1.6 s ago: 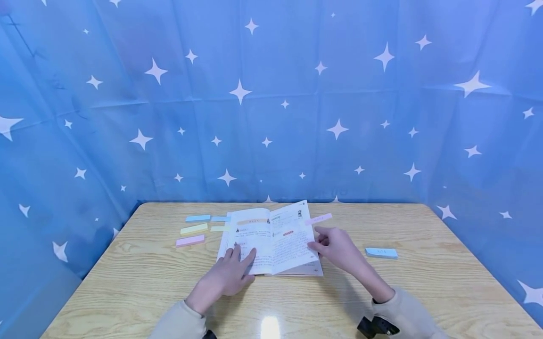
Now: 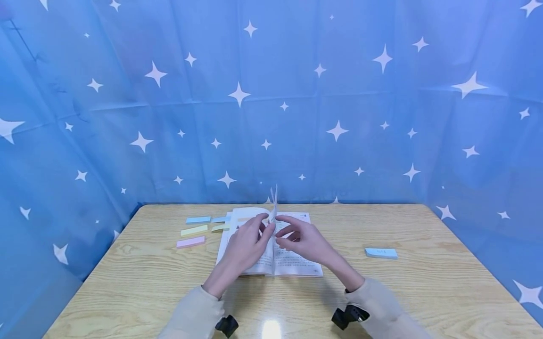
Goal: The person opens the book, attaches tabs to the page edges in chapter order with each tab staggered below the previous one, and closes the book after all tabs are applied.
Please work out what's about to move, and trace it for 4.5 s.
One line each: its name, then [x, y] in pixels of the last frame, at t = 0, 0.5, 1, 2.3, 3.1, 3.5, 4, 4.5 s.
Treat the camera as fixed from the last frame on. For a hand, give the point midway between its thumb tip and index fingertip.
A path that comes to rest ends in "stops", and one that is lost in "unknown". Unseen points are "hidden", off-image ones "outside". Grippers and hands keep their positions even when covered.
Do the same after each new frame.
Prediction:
left hand: [279, 220] [266, 223] [250, 227] [237, 253] [267, 253] [268, 255] [268, 255] [264, 257]
right hand: [283, 230] [276, 242] [275, 253] [275, 261] [273, 262] [274, 249] [270, 224] [268, 225]

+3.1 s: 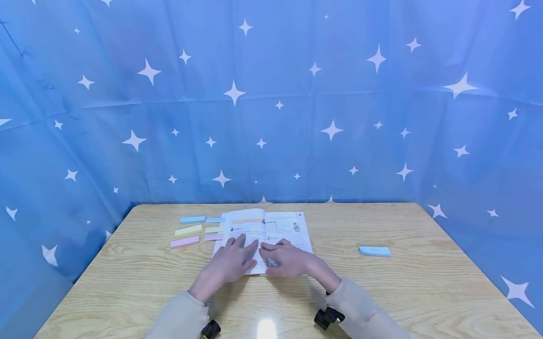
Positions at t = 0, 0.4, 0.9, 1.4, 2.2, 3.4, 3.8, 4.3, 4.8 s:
right hand: [269, 261] [269, 248] [265, 224] [263, 225] [264, 235] [269, 280] [271, 286] [272, 285] [280, 269]

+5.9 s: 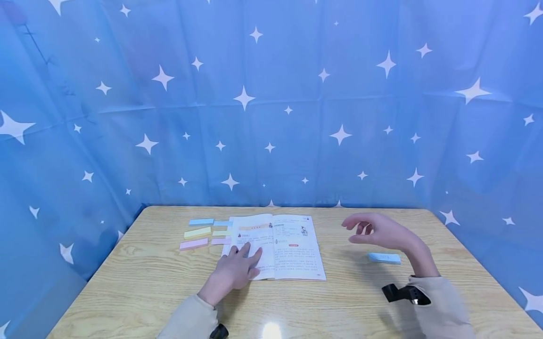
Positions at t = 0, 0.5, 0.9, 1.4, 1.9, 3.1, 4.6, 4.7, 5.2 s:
blue sticky tab pad: [384, 257] [384, 257] [384, 257] [384, 255] [381, 251] [352, 225] [309, 243] [308, 243] [301, 240]
right hand: [353, 233] [380, 241] [390, 251] [390, 257] [388, 254] [358, 228] [316, 245] [316, 245] [318, 241]

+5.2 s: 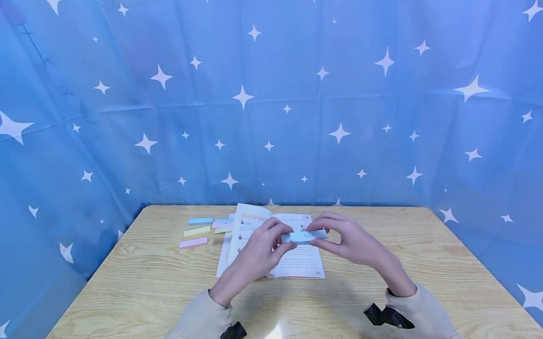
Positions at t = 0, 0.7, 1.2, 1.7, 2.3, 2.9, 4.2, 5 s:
blue sticky tab pad: [300, 238] [284, 236] [261, 239] [239, 238] [212, 239] [199, 243] [192, 254] [192, 255]
single blue tab with writing: [310, 234] [313, 231] [315, 230] [314, 230] [315, 230] [314, 230] [317, 228] [321, 220]
left hand: [302, 241] [286, 239] [262, 242] [239, 242] [212, 240] [199, 247] [193, 250] [220, 223]
right hand: [317, 239] [320, 236] [323, 233] [322, 233] [323, 233] [321, 235] [324, 230] [327, 222]

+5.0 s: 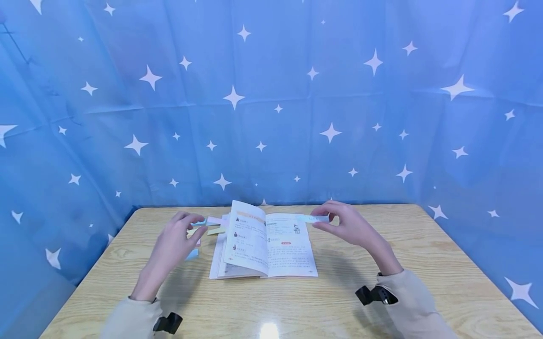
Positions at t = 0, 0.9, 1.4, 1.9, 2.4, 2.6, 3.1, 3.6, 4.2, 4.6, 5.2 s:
single blue tab with writing: [313, 219] [315, 219] [315, 222] [316, 228] [316, 235] [317, 238] [318, 241] [317, 243] stops
left hand: [212, 224] [248, 214] [274, 221] [288, 231] [298, 236] [302, 239] [307, 245] [308, 249] [311, 254] stops
right hand: [319, 221] [320, 221] [321, 224] [323, 231] [325, 238] [325, 240] [325, 244] [325, 245] [325, 247] [326, 245] [316, 248]

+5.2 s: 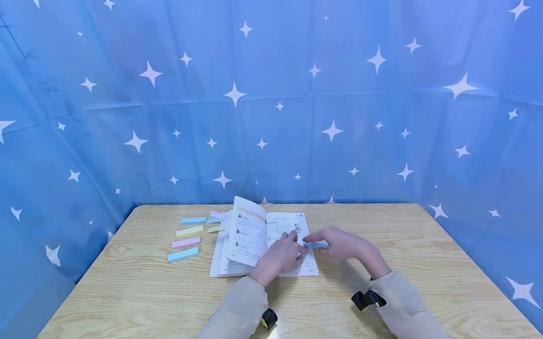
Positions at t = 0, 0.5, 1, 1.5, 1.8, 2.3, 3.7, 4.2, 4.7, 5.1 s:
paperback workbook: [267, 244] [267, 244] [267, 244] [267, 244] [267, 244] [267, 244] [265, 244] [265, 240] [277, 242] [284, 238]
left hand: [313, 255] [313, 255] [312, 255] [312, 253] [305, 244] [274, 233] [226, 254] [236, 233] [274, 235] [288, 249]
right hand: [317, 246] [318, 250] [320, 252] [319, 251] [316, 244] [300, 239] [258, 261] [260, 248] [272, 220] [295, 223]

